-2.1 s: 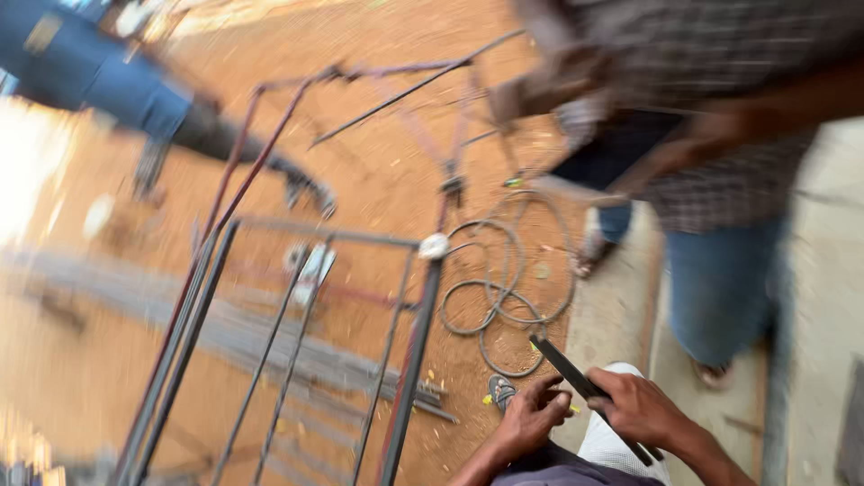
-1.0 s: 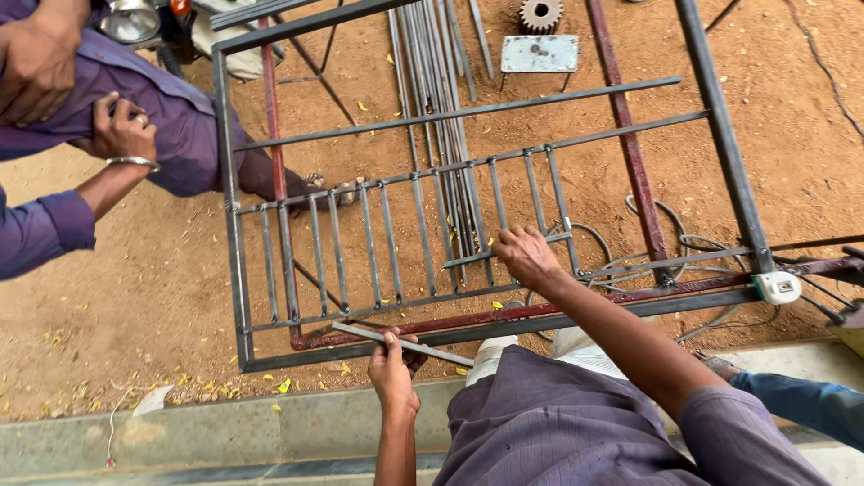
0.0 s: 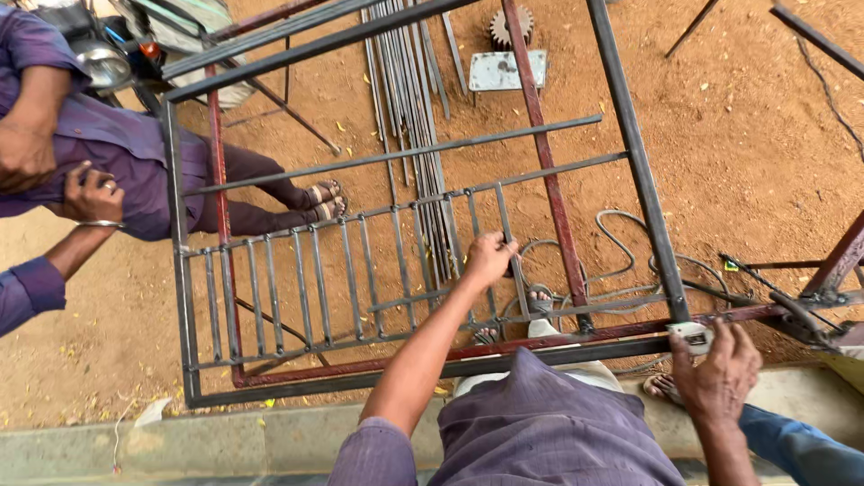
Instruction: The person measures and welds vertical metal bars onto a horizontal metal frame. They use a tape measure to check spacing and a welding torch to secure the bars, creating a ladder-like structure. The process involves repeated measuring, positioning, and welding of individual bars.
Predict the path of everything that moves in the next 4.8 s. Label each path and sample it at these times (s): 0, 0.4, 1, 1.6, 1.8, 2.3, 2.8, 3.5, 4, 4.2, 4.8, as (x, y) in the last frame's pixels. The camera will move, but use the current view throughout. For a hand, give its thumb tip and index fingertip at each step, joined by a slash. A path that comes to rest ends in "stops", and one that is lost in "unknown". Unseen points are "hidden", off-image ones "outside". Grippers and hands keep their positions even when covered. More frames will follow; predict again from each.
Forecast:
white and green tape measure: (691, 337) (695, 333) (696, 327) (595, 250) (573, 242) (653, 221) (641, 187) (633, 164) (598, 174) stops
right hand: (674, 341)/(724, 323) (678, 335)/(714, 314) (676, 326)/(700, 308) (592, 246)/(589, 232) (571, 237)/(563, 228) (663, 206)/(629, 210) (656, 164)/(637, 200) (608, 184)/(606, 175) (581, 185)/(584, 182) stops

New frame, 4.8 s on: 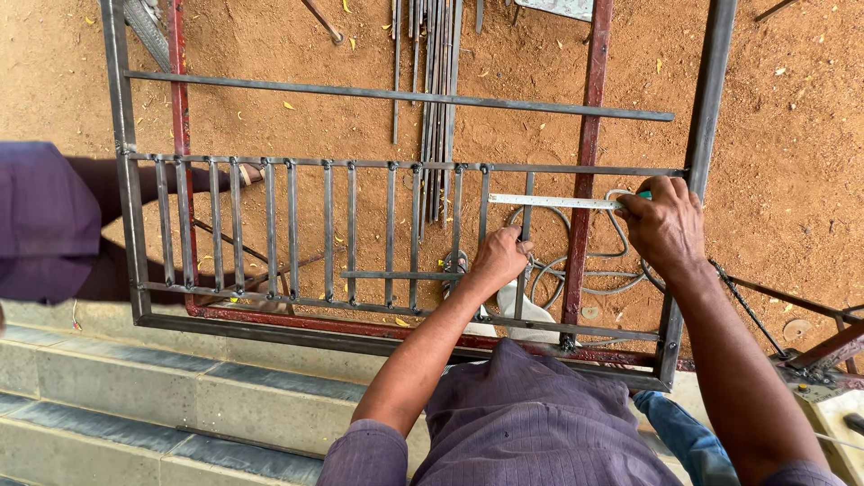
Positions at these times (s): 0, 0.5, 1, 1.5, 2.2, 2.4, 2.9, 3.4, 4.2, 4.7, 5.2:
white and green tape measure: (640, 200) (640, 201) (639, 202) (639, 198) (640, 192) (617, 202) (591, 217) (585, 219) (583, 223) (583, 223) (579, 230)
right hand: (619, 208)/(621, 202) (618, 209)/(621, 204) (619, 210)/(620, 203) (616, 208)/(621, 200) (618, 199)/(621, 193) (599, 213)/(602, 193) (576, 219)/(580, 204) (569, 212)/(578, 198) (532, 173)/(527, 161) (544, 165)/(543, 150) (569, 250)/(599, 199)

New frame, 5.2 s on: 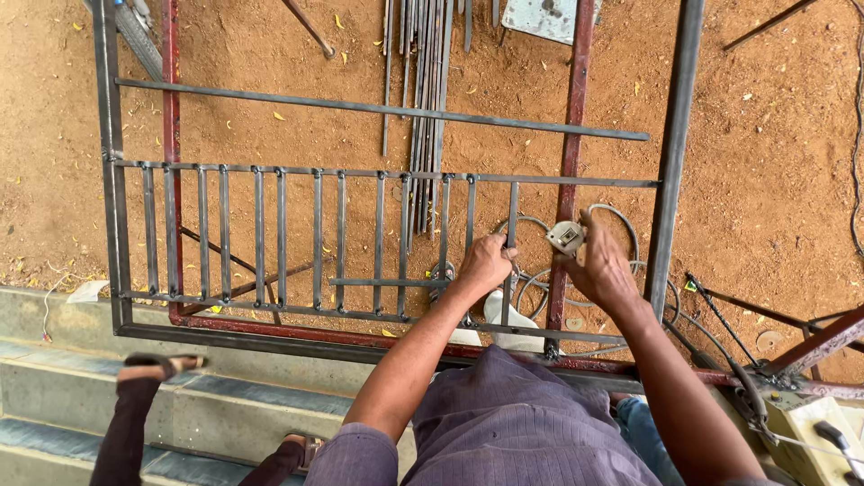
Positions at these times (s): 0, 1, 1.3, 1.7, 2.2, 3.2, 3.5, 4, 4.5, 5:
white and green tape measure: (566, 238) (594, 294) (613, 331) (655, 215) (633, 208) stops
right hand: (556, 256)/(585, 208) outside (613, 360)/(582, 363) (627, 229)/(629, 217) (614, 219)/(613, 211) stops

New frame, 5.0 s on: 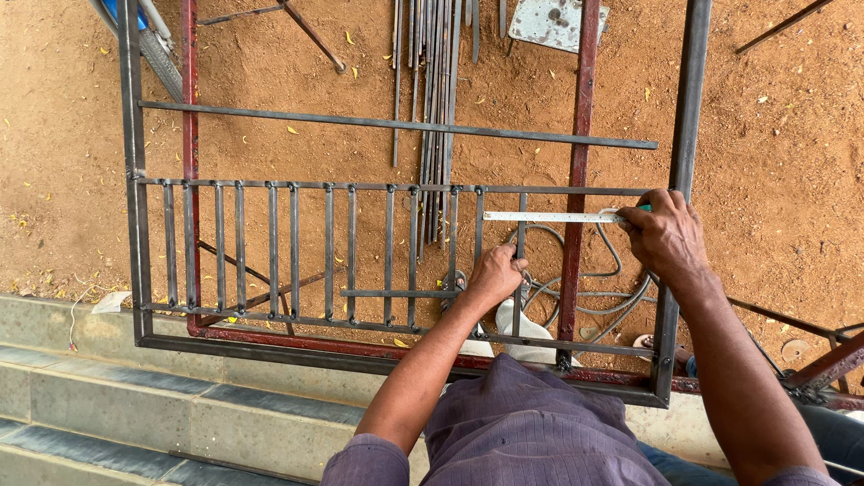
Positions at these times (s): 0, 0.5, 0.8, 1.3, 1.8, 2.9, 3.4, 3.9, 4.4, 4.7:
white and green tape measure: (641, 212) (641, 211) (641, 214) (616, 216) (582, 234) hidden hidden hidden (615, 208) (615, 208)
right hand: (622, 224)/(620, 216) (622, 224)/(621, 216) (621, 226)/(621, 219) (605, 224)/(606, 207) (573, 237)/(572, 221) (524, 190)/(520, 183) stops

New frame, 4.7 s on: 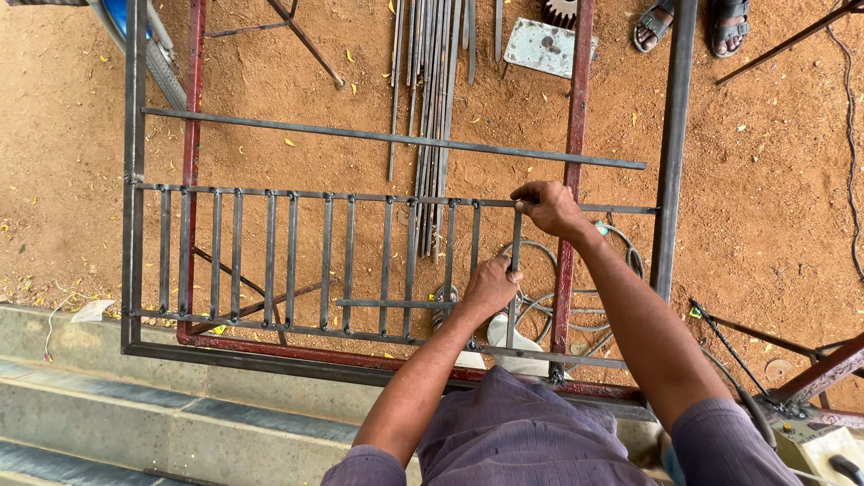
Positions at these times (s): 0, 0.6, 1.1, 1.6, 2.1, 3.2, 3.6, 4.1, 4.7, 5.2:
black welding electrode holder: (757, 418) (757, 418) (757, 437) (786, 453) (834, 418) (557, 265) stops
right hand: (519, 205)/(513, 198) (653, 361)/(660, 356) (737, 427)/(737, 429) (803, 448)/(808, 449) outside/(824, 376) (530, 290)/(577, 233) (531, 293)/(576, 234) stops

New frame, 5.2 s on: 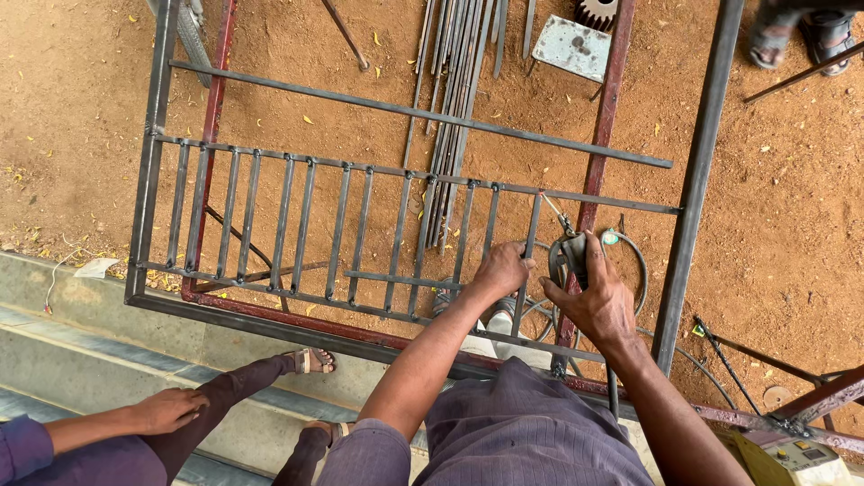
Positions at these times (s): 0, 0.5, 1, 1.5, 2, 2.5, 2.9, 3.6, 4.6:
black welding electrode holder: (574, 258) (574, 258) (577, 258) (598, 259) (574, 260) (572, 260) (571, 258) (599, 257) (766, 440)
right hand: (546, 286)/(596, 232) (547, 287)/(593, 231) (546, 284)/(591, 232) (562, 273)/(600, 233) (545, 286)/(594, 230) (545, 287)/(590, 232) (547, 288)/(588, 232) (565, 283)/(617, 234) (740, 415)/(804, 452)

